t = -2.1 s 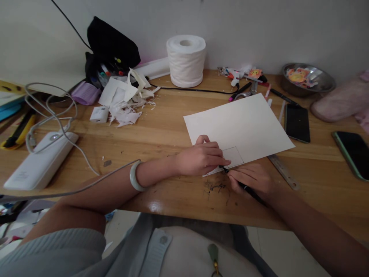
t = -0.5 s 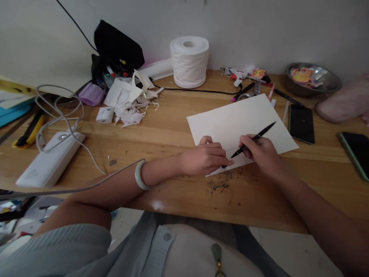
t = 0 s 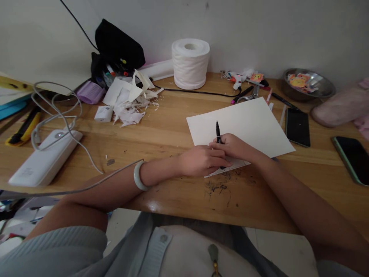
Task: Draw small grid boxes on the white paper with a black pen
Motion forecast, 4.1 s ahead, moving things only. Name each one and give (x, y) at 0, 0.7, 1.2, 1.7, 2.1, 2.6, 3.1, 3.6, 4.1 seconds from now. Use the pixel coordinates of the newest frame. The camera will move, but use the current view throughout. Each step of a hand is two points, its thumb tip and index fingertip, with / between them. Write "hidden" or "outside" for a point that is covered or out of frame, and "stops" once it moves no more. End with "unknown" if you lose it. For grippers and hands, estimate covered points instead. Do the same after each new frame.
right hand: (209, 145)/(218, 152) (208, 146)/(217, 154) (211, 144)/(221, 150) (216, 140)/(222, 147) (216, 140)/(221, 147) (216, 140)/(222, 147) (215, 140)/(221, 147) (214, 142)/(220, 150) (211, 147)/(221, 153)

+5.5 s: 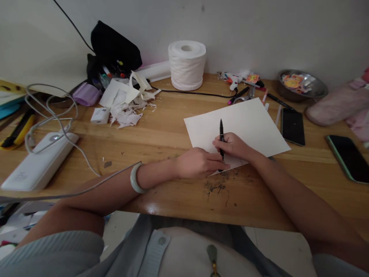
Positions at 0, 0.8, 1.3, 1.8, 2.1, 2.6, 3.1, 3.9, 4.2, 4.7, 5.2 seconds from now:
black pen: (222, 142) (254, 164) (253, 167) (251, 169) (252, 171) (252, 178) (245, 190) (233, 200) (233, 201) (246, 207) (245, 203)
right hand: (212, 143)/(220, 151) (238, 162)/(242, 166) (237, 163)/(239, 168) (237, 165)/(239, 170) (238, 167)/(239, 171) (236, 172)/(237, 176) (233, 182)/(229, 183) (226, 188)/(225, 193) (224, 186)/(223, 191) (231, 191)/(228, 195) (231, 190)/(230, 194)

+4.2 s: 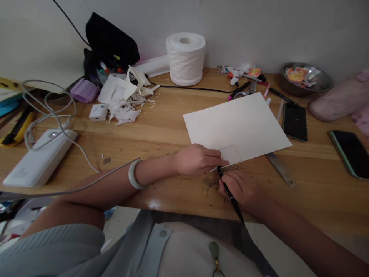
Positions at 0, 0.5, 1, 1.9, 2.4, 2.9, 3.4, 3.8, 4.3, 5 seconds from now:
black pen: (232, 197) (245, 203) (244, 199) (243, 195) (238, 193) (237, 193) (241, 189) (244, 185) (247, 173) (248, 168)
right hand: (223, 182)/(222, 187) (229, 187)/(227, 191) (230, 186)/(228, 190) (228, 183)/(227, 187) (225, 182)/(224, 183) (225, 181)/(223, 184) (228, 179)/(227, 180) (231, 177)/(230, 177) (233, 167)/(234, 170) (233, 163)/(232, 165)

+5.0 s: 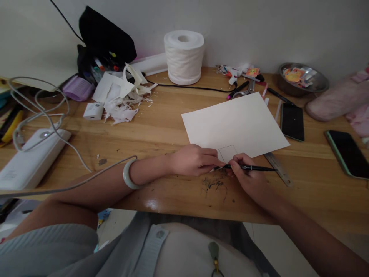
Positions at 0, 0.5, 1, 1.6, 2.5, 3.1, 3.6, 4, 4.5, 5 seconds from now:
black pen: (247, 168) (247, 174) (232, 194) (245, 197) (244, 194) (243, 191) (238, 192) (233, 195) (238, 190) (240, 184)
right hand: (232, 163)/(231, 165) (231, 168)/(232, 171) (221, 182)/(218, 183) (227, 186)/(226, 189) (227, 185)/(226, 187) (226, 182)/(224, 183) (223, 181)/(222, 182) (222, 183)/(219, 184) (224, 179)/(224, 181) (227, 176)/(225, 176)

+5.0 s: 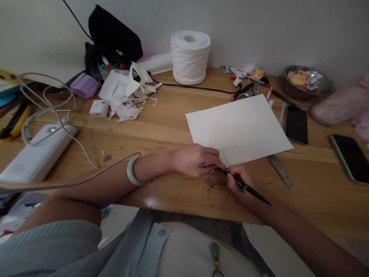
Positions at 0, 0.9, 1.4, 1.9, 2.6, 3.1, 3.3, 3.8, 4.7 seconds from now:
black pen: (243, 185) (243, 188) (232, 198) (230, 199) (245, 201) (244, 200) (244, 200) (242, 197) (236, 195)
left hand: (213, 167)/(224, 171) (214, 168)/(223, 170) (215, 167)/(223, 170) (215, 168)/(223, 170) (211, 164)/(221, 169) (208, 164)/(220, 170) (207, 164)/(219, 171) stops
right hand: (230, 177)/(228, 177) (229, 179)/(228, 179) (222, 186)/(220, 188) (220, 185)/(219, 189) (228, 189)/(229, 192) (227, 188)/(228, 191) (226, 188)/(228, 190) (226, 185)/(227, 189) (222, 184)/(222, 187)

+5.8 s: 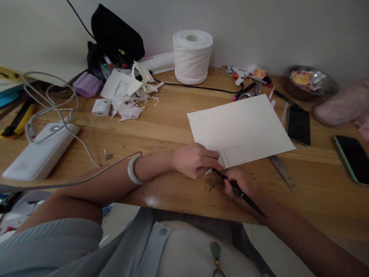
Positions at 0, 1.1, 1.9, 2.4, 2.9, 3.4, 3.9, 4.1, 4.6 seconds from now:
black pen: (238, 192) (240, 190) (225, 201) (225, 202) (234, 204) (235, 203) (231, 199) (230, 197) (227, 198)
right hand: (226, 181)/(226, 185) (227, 179)/(227, 183) (216, 185)/(217, 190) (219, 186)/(219, 195) (222, 187)/(219, 192) (222, 186)/(219, 191) (220, 185)/(220, 190) (219, 185)/(218, 190) (217, 185)/(216, 189)

